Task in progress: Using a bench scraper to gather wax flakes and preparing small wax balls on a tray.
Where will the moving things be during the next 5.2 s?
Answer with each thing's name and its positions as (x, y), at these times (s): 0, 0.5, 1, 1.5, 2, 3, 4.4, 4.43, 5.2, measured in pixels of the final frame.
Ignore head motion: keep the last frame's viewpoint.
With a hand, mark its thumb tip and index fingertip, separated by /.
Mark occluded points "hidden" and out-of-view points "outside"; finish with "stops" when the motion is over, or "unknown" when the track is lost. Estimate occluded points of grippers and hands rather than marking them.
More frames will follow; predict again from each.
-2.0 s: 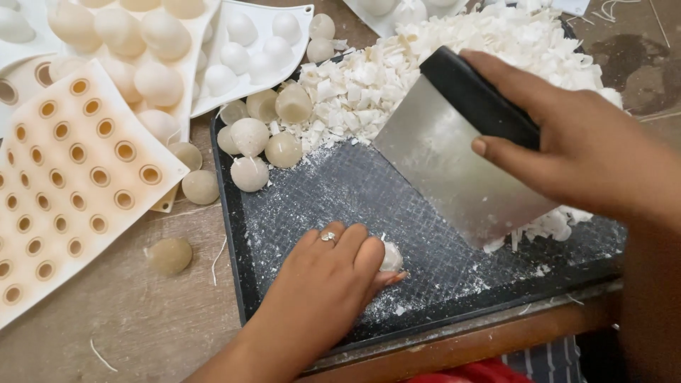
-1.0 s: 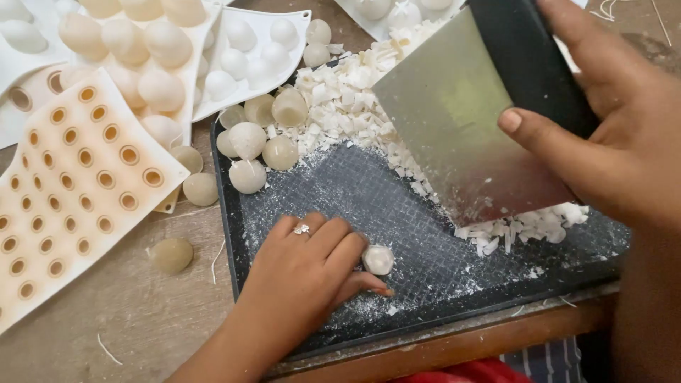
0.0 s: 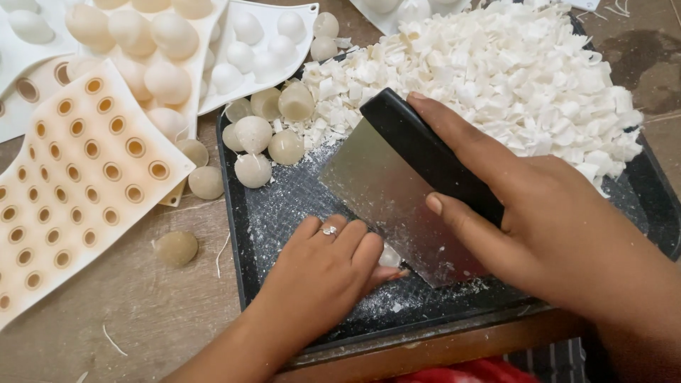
steel bench scraper with black handle: (413, 189) (409, 188) (414, 190) (396, 190) (388, 187) (486, 136) (424, 192) stops
left hand: (397, 275)/(362, 262) (394, 273)/(360, 263) (395, 274)/(368, 270) (390, 277)/(377, 266) (390, 274)/(377, 268) (394, 279)/(364, 269) (392, 279)/(360, 268) stops
right hand: (424, 206)/(422, 96) (435, 212)/(408, 93) (422, 216)/(417, 109) (423, 226)/(396, 118) (416, 217)/(384, 112) (491, 134)/(489, 39) (434, 204)/(409, 95) (430, 204)/(409, 96) (426, 204)/(416, 101)

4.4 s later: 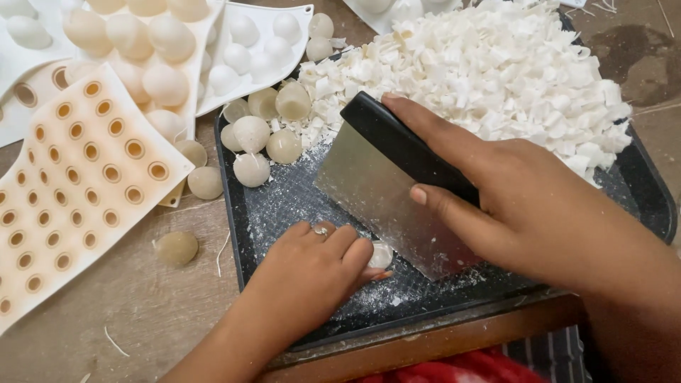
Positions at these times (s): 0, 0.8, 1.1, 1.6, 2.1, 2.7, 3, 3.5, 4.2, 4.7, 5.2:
steel bench scraper with black handle: (404, 186) (404, 188) (403, 187) (407, 188) (399, 193) (397, 193) (394, 192) (394, 196) (548, 95) (487, 92) (465, 122)
small whitish wax ball: (379, 255) (379, 254) (379, 254) (381, 256) (385, 259) (392, 264) (392, 263) (387, 267) (376, 262) (374, 266) (372, 258)
left hand: (381, 273)/(350, 263) (374, 269)/(346, 262) (377, 269)/(350, 259) (378, 273)/(355, 262) (384, 278)/(363, 268) (390, 283)/(369, 271) (391, 282)/(369, 270) (385, 284)/(364, 274) (359, 288)/(336, 275) (372, 286)/(369, 257) (368, 260)/(351, 252)
right hand: (412, 198)/(389, 94) (409, 198)/(396, 98) (414, 204)/(396, 105) (416, 203)/(407, 103) (415, 211)/(404, 109) (403, 200)/(382, 105) (398, 198)/(375, 105) (393, 193)/(381, 112) (586, 80)/(577, 80) (516, 89)/(526, 3) (487, 125)/(497, 15)

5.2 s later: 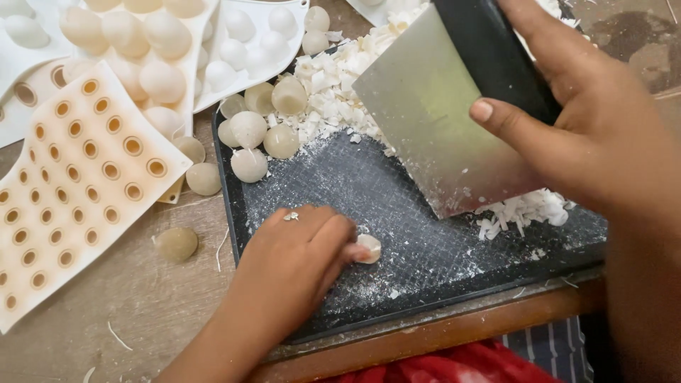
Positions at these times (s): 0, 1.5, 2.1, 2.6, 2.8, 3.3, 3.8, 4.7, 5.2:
steel bench scraper with black handle: (458, 109) (363, 180) (359, 180) (414, 145) (463, 121) (421, 176) (401, 173) (366, 170) (361, 168)
left hand: (361, 250)/(344, 242) (358, 261)/(350, 258) (357, 259)/(350, 256) (366, 262)/(352, 261) (371, 260)/(349, 262) (377, 260)/(352, 263) (376, 260)/(351, 263) (376, 259)/(356, 260) (378, 261)/(358, 257)
right hand: (480, 112)/outside (399, 213)/(356, 103) (389, 194)/(351, 100) (432, 153)/(423, 63) (490, 128)/(512, 4) (445, 193)/(463, 80) (422, 187)/(430, 76) (392, 190)/(368, 87) (389, 187)/(357, 84)

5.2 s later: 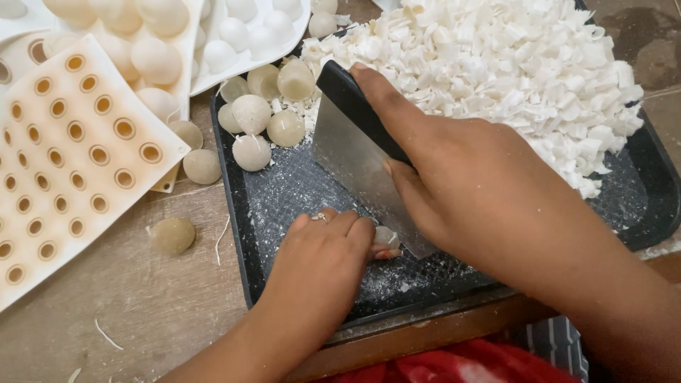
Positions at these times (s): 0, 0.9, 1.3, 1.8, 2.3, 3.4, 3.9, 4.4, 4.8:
steel bench scraper with black handle: (370, 155) (476, 98) (585, 46) (433, 117) (393, 157) (379, 160) (363, 163) (413, 162) (408, 176)
small whitish wax ball: (385, 239) (378, 243) (370, 241) (377, 234) (377, 234) (380, 236) (382, 233) (384, 242) (384, 248)
left hand: (385, 251)/(364, 248) (364, 254)/(351, 254) (383, 255)/(338, 239) (379, 244)/(345, 240) (382, 248)/(354, 243) (383, 248)/(362, 242) (379, 247)/(364, 239) (384, 259)/(362, 245) (380, 267)/(360, 252)
right hand: (399, 175)/(368, 66) (501, 93)/outside (586, 44)/(608, 23) (459, 141)/(456, 8) (411, 183)/(384, 58) (403, 175)/(377, 61) (406, 178)/(368, 76) (428, 156)/(411, 68) (448, 175)/(441, 139)

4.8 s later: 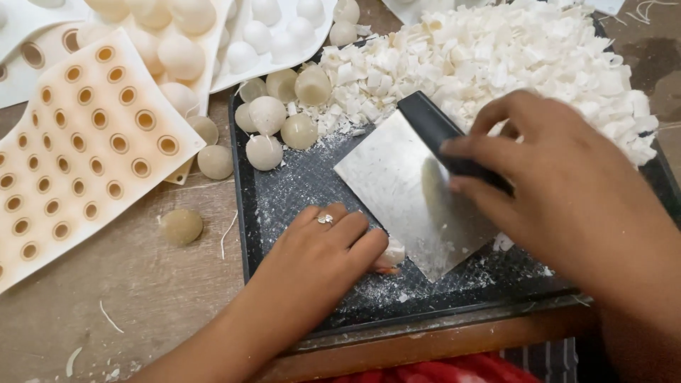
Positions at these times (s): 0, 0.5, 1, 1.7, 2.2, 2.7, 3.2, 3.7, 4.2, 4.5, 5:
small whitish wax ball: (393, 252) (393, 252) (394, 253) (384, 248) (384, 264) (369, 245) (361, 242) (367, 257) (372, 286) (376, 305) (376, 314)
short white wick string: hidden hidden hidden (378, 240) (404, 252) (397, 232) (389, 240) (379, 249) (393, 285) (398, 295) (401, 312)
left hand: (388, 271)/(369, 255) (381, 266)/(372, 250) (392, 274)/(376, 243) (391, 274)/(369, 238) (392, 295)/(367, 261) (377, 275)/(356, 232) (375, 264)/(345, 231) (366, 252)/(354, 262) (381, 257)/(366, 285) (385, 274)/(365, 296) (382, 285)/(355, 300)
right hand: (462, 187)/(459, 150) (415, 275)/(408, 251) (409, 254)/(414, 241) (393, 230)/(396, 246) (406, 240)/(424, 261) (416, 212)/(411, 228) (388, 265)/(367, 209) (394, 276)/(391, 247) (400, 298)/(440, 300) (405, 297)/(428, 328) (404, 322)/(419, 325)

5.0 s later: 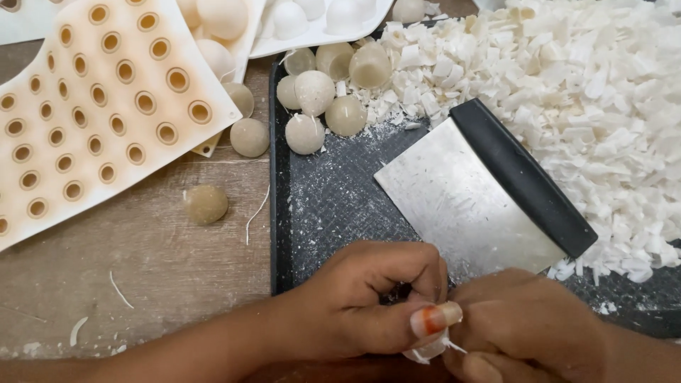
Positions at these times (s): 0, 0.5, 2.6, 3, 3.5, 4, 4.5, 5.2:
steel bench scraper with black handle: (483, 197) (483, 197) (483, 197) (483, 197) (486, 205) (516, 214) (513, 219) (505, 213)
small whitish wax ball: (428, 345) (408, 287) (396, 246) (400, 252) stops
short white wick string: (454, 346) (429, 336) hidden hidden hidden hidden hidden hidden
left hand: (444, 316)/(400, 322) (431, 301)/(396, 279) (396, 266)/(370, 233) (395, 268)/(377, 233) (401, 273)/(377, 238) (386, 227)/(364, 212) (377, 205)/(387, 175) (376, 207)/(367, 183)
right hand: (463, 361)/(470, 362) (430, 362)/(476, 356) (633, 186)/(663, 167) (537, 197)/(578, 166) (519, 203)/(570, 180) (551, 209)/(592, 174) (544, 207)/(548, 132) (502, 212)/(531, 154)

